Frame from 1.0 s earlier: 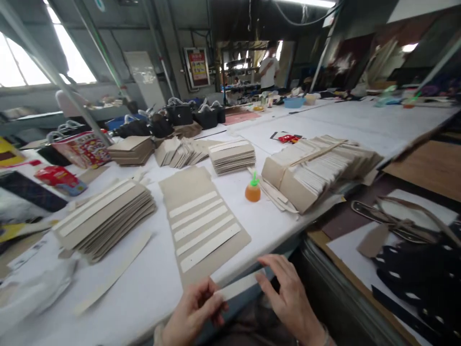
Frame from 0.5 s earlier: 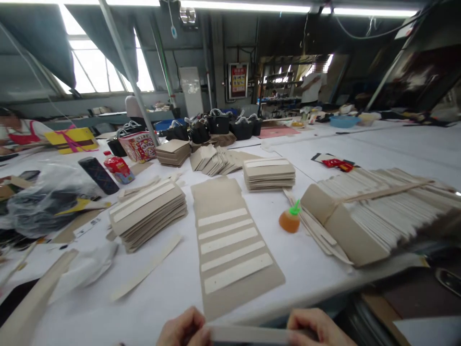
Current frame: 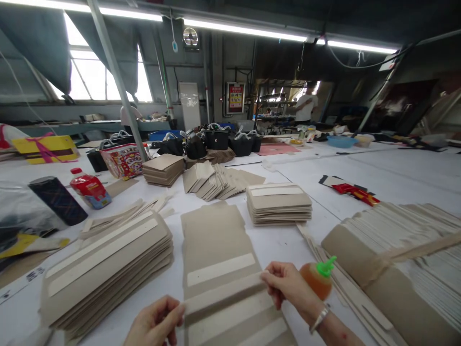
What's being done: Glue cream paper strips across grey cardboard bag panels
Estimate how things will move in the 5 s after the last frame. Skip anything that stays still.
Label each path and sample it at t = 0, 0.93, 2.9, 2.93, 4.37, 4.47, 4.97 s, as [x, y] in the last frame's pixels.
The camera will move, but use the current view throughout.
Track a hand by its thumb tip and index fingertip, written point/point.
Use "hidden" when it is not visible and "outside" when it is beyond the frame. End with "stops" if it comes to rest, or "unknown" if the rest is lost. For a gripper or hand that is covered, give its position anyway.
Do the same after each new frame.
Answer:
narrow cream paper strip: [224, 292] [218, 252] [217, 252] [219, 252] [217, 253] [217, 252] [222, 251]
right hand: [260, 273]/[267, 283] [245, 239]/[252, 251] [247, 240]/[251, 248] [247, 241]/[251, 248] [249, 241]/[249, 242] [251, 242]/[246, 233] [241, 250]/[226, 247]

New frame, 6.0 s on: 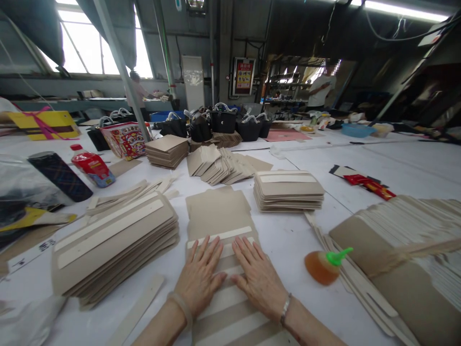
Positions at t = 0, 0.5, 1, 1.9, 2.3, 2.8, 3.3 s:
narrow cream paper strip: [220, 236] [220, 236] [220, 236] [220, 236] [215, 244] [225, 244] [240, 243]
bunch of grey cardboard panels with cream strips: [229, 293] [237, 316] [238, 308] [227, 267] [225, 255] [235, 290] [240, 271]
left hand: [224, 274]/[225, 246] [222, 314]/[220, 284] outside [203, 281]/[207, 261] [203, 251]/[202, 243] unknown
right hand: [233, 276]/[231, 246] [262, 300]/[254, 277] [271, 345]/[268, 324] [244, 269]/[241, 250] [230, 251]/[232, 232] [268, 285]/[268, 269] [296, 266]/[290, 254]

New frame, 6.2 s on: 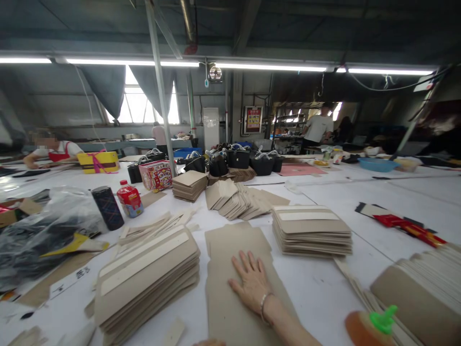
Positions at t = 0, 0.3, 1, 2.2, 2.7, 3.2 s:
bunch of plain grey cardboard panels: [241, 279] [249, 295] [255, 295] [258, 311] stops
right hand: [230, 279]/[234, 258] [239, 328]/[238, 290] outside/[260, 311] outside unknown

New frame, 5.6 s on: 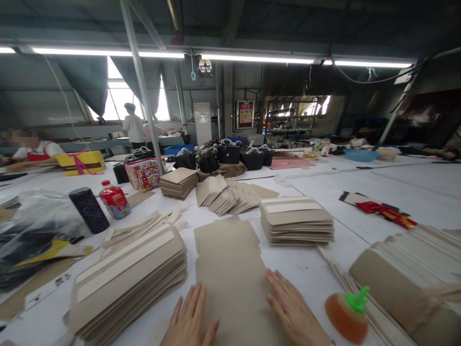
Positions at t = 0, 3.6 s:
glue bottle with green nozzle: [347, 315] outside
right hand: [270, 298]/[268, 276] outside

